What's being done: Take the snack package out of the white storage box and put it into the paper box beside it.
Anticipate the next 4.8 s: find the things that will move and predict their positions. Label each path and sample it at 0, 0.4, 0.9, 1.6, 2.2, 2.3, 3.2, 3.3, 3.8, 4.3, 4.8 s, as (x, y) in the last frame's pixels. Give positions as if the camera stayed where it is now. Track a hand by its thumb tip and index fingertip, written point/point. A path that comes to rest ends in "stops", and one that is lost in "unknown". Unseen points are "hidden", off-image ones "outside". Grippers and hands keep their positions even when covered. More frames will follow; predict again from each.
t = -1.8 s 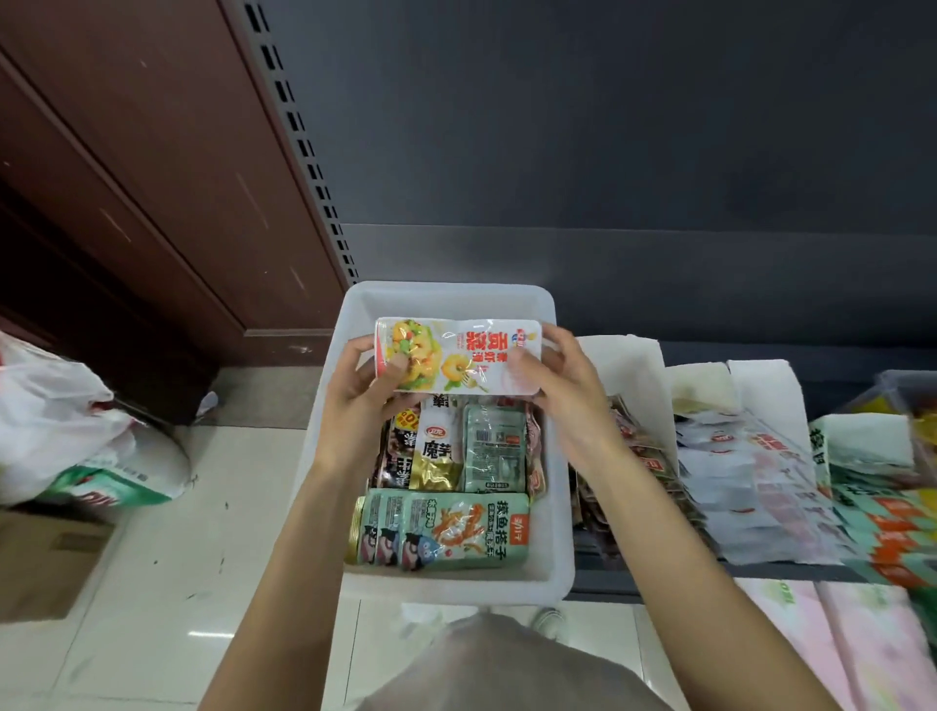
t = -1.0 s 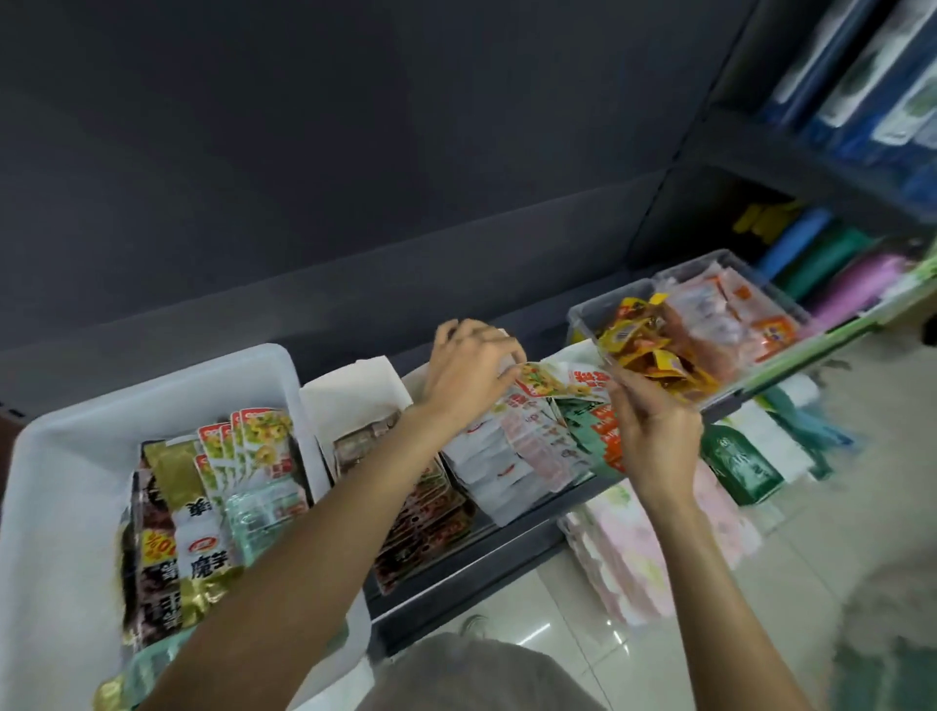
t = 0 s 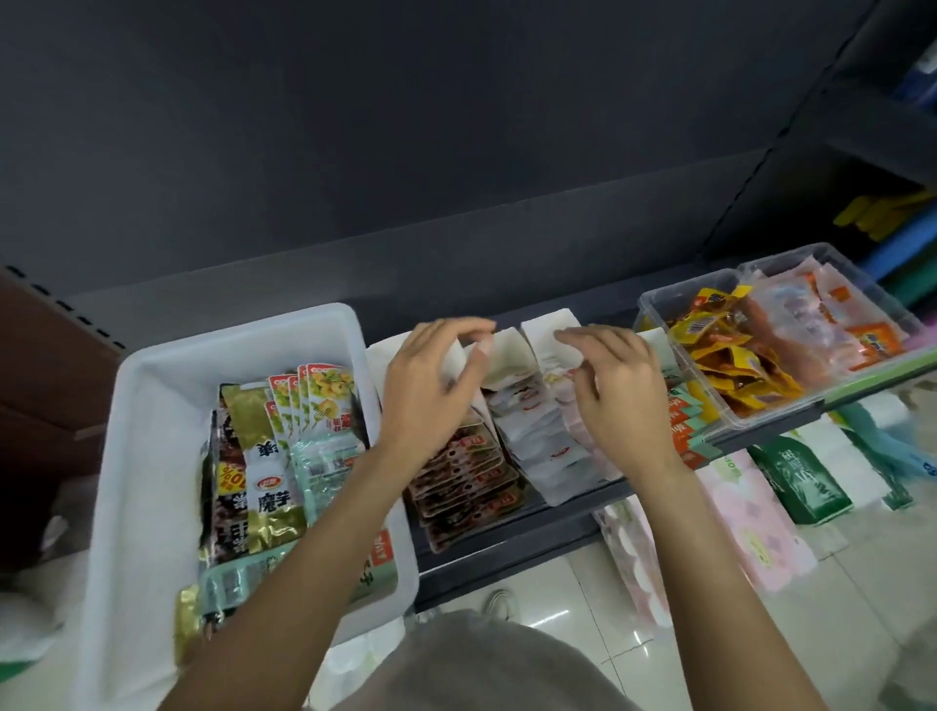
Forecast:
mint green fish snack packet: (326, 472) (326, 472) (305, 483) (208, 426) (430, 385) (491, 384) (645, 347) (643, 352) (638, 358) hidden hidden
left hand: (481, 338)/(489, 327) (291, 494)/(286, 474) (298, 490)/(272, 508) (138, 442)/(154, 427) (348, 369)/(341, 345) (430, 372)/(432, 357) (618, 354)/(611, 346) (615, 364)/(614, 345) (634, 361)/(629, 350) (342, 461)/(342, 466) (249, 511)/(258, 488)
right hand: (586, 361)/(561, 333) (307, 454)/(272, 441) (266, 451)/(270, 447) (282, 394)/(268, 389) (437, 378)/(429, 360) (499, 381)/(488, 363) (672, 334)/(665, 327) (672, 330)/(648, 333) (660, 338)/(646, 344) (499, 430)/(471, 437) (280, 526)/(288, 450)

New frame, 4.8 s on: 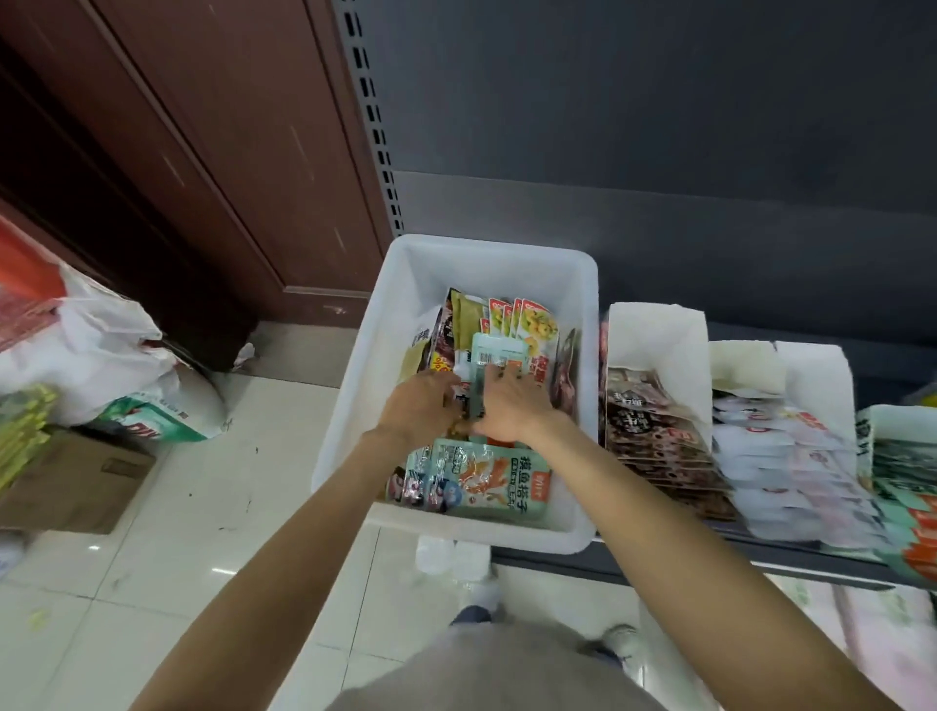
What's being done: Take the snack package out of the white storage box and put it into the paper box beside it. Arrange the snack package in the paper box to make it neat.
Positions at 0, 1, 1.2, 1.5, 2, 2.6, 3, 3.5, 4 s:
mint green fish snack packet: (495, 378) (783, 408) outside outside outside hidden hidden hidden hidden
mint green fish snack packet: (490, 479) (490, 479) (490, 479) (490, 479) (490, 479) (490, 479) (490, 479) (463, 469) (465, 451)
left hand: (453, 400)/(461, 385) (746, 392)/(746, 360) (916, 398)/(931, 348) (930, 459)/(928, 432) (911, 464)/(914, 455) (876, 483)/(855, 462) (493, 573)/(491, 538) (438, 481)/(426, 455) (411, 417)/(406, 389)
right hand: (467, 424)/(490, 365) (820, 415)/(823, 383) outside outside outside outside/(900, 449) (645, 521)/(607, 473) (495, 476)/(465, 427) (491, 408)/(489, 402)

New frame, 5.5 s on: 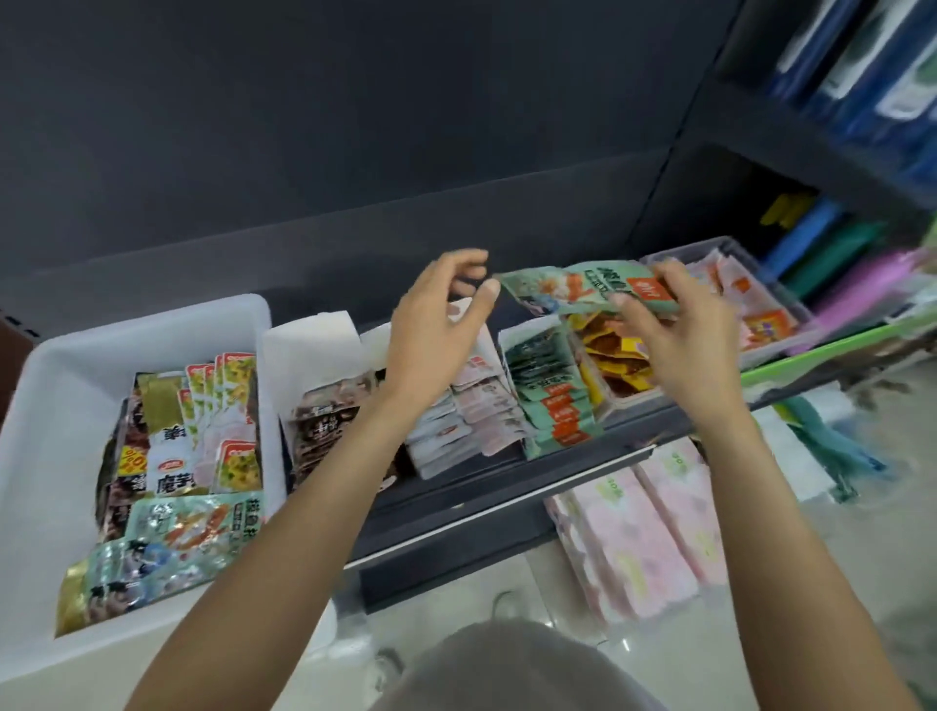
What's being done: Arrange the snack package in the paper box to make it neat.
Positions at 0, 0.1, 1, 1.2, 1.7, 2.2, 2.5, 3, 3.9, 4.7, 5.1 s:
mint green fish snack packet: (589, 287) (617, 271) (543, 331) hidden hidden hidden hidden hidden hidden hidden hidden
gold and white konjac snack packet: (170, 454) (170, 454) (170, 454) (170, 454) (170, 454) (183, 453) (155, 443) (218, 387) (396, 347) hidden hidden
left hand: (495, 287)/(494, 260) (522, 331)/(519, 304) (536, 370)/(529, 340) (386, 391)/(383, 376) (140, 498)/(132, 491) (193, 478)/(166, 489) (113, 448)/(120, 453) (228, 422)/(210, 399) (395, 375)/(400, 364) (107, 460)/(97, 436) (86, 480)/(102, 474)
right hand: (616, 288)/(627, 285) (650, 272)/(656, 266) (544, 296)/(527, 271) (443, 352)/(416, 338) (199, 455)/(168, 449) (202, 456)/(175, 437) (162, 447)/(148, 410) (257, 386)/(240, 371) (417, 323)/(389, 337) (184, 401)/(167, 402) (180, 483)/(170, 462)

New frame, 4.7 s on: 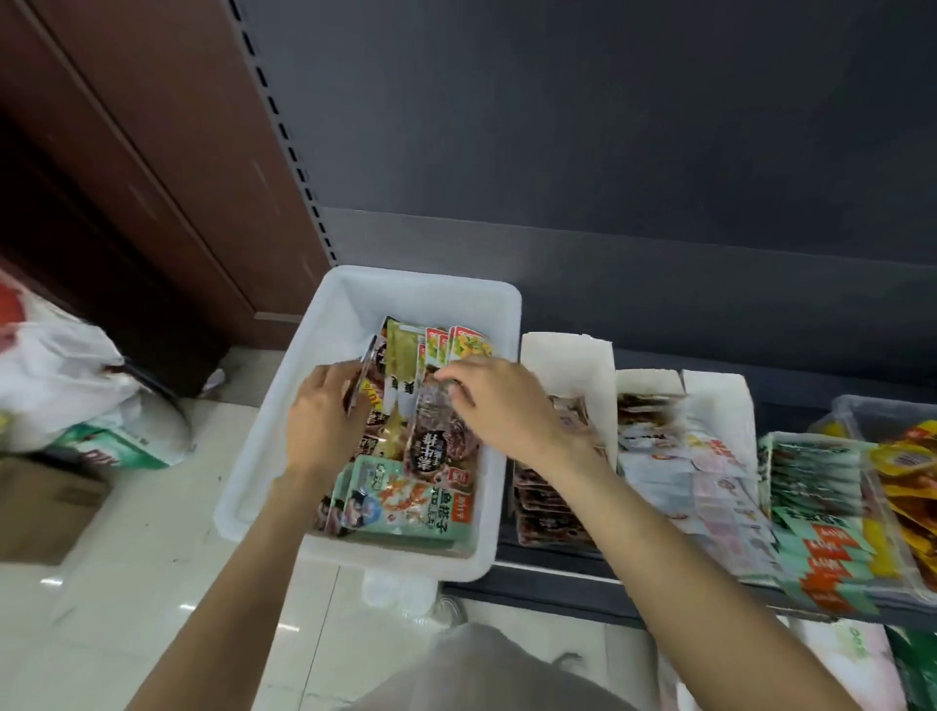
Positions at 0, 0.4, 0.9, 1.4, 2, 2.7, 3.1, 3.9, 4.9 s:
gold and white konjac snack packet: hidden hidden (378, 327) (580, 390) (678, 365) hidden hidden hidden hidden
gold and white konjac snack packet: (398, 381) (398, 381) (398, 381) (398, 381) (398, 381) (398, 381) (398, 381) (436, 331) (679, 371)
left hand: (360, 392)/(358, 368) (330, 396)/(338, 394) (326, 350)/(342, 338) (516, 387)/(524, 367) (628, 417)/(642, 409) (572, 390)/(560, 385) (396, 393)/(384, 378) (380, 322)/(395, 316) (640, 394)/(623, 348)
right hand: (452, 378)/(433, 370) (392, 431)/(387, 407) (411, 333)/(415, 313) (632, 381)/(637, 389) (726, 352)/(707, 348) (652, 368)/(623, 334) (429, 380)/(420, 357) (463, 327)/(462, 312) (700, 349)/(678, 342)

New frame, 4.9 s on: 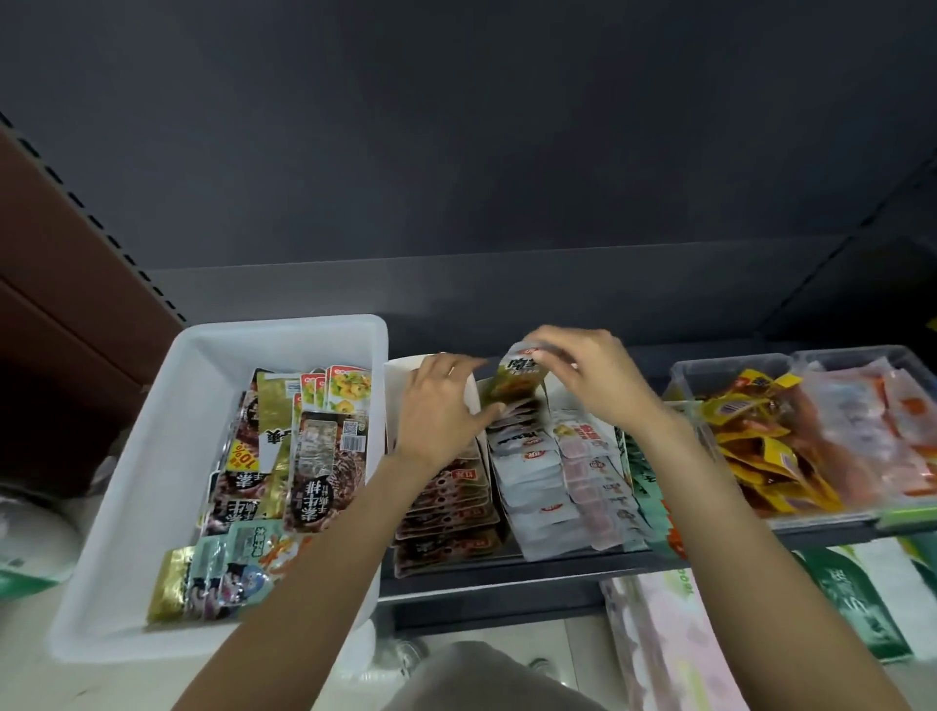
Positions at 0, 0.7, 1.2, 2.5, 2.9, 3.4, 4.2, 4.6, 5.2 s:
gold and white konjac snack packet: (275, 418) (275, 418) (275, 418) (217, 394) (353, 353) (549, 346) (561, 320) (513, 360) (510, 373)
left hand: (502, 400)/(481, 359) (260, 444)/(260, 426) (278, 469)/(269, 453) (160, 392)/(183, 385) (268, 345)/(287, 330) (510, 369)/(507, 352) (501, 387)/(493, 382) (510, 403)/(506, 395) (297, 452)/(280, 451)
right hand: (535, 349)/(517, 346) (396, 361)/(371, 354) (291, 483)/(293, 423) (249, 503)/(280, 465) (348, 392)/(361, 341) (564, 340)/(593, 312) (588, 303)/(596, 289) (527, 346)/(530, 342) (332, 439)/(316, 430)

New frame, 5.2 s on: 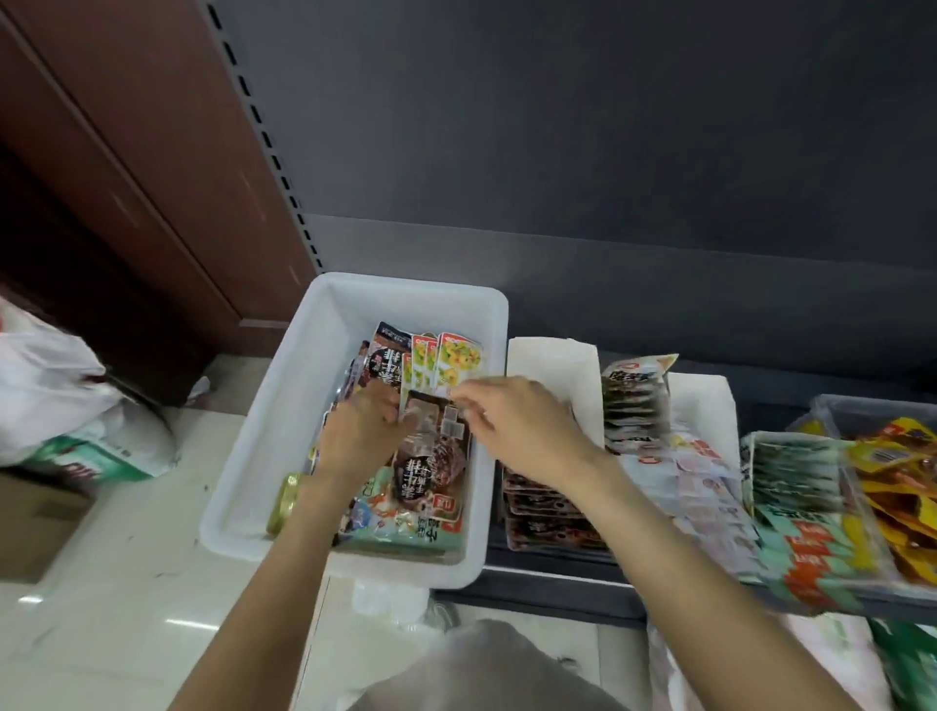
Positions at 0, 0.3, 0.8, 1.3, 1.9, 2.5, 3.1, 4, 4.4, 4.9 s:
dark brown vegetarian steak packet: (432, 453) (425, 437) (424, 385) (576, 377) (534, 414) (545, 422) (545, 422) (545, 422) (545, 422) hidden
dark brown vegetarian steak packet: (385, 362) (385, 362) (385, 362) (385, 362) (385, 362) (385, 362) (357, 353) (577, 343) (562, 391) hidden
left hand: (416, 409)/(399, 404) (400, 430)/(388, 422) (375, 354)/(390, 353) (516, 375)/(517, 353) (481, 386)/(503, 368) (353, 398)/(343, 384) (302, 331)/(309, 335) (537, 323)/(543, 316) (519, 382)/(513, 381) (345, 411)/(328, 394)
right hand: (466, 404)/(447, 392) (402, 517)/(414, 415) (472, 383)/(454, 362) (651, 370)/(646, 371) (572, 421)/(534, 406) (387, 422)/(373, 385) (376, 381)/(392, 339) (603, 343)/(618, 334) (590, 388)/(599, 370) (486, 399)/(472, 382)

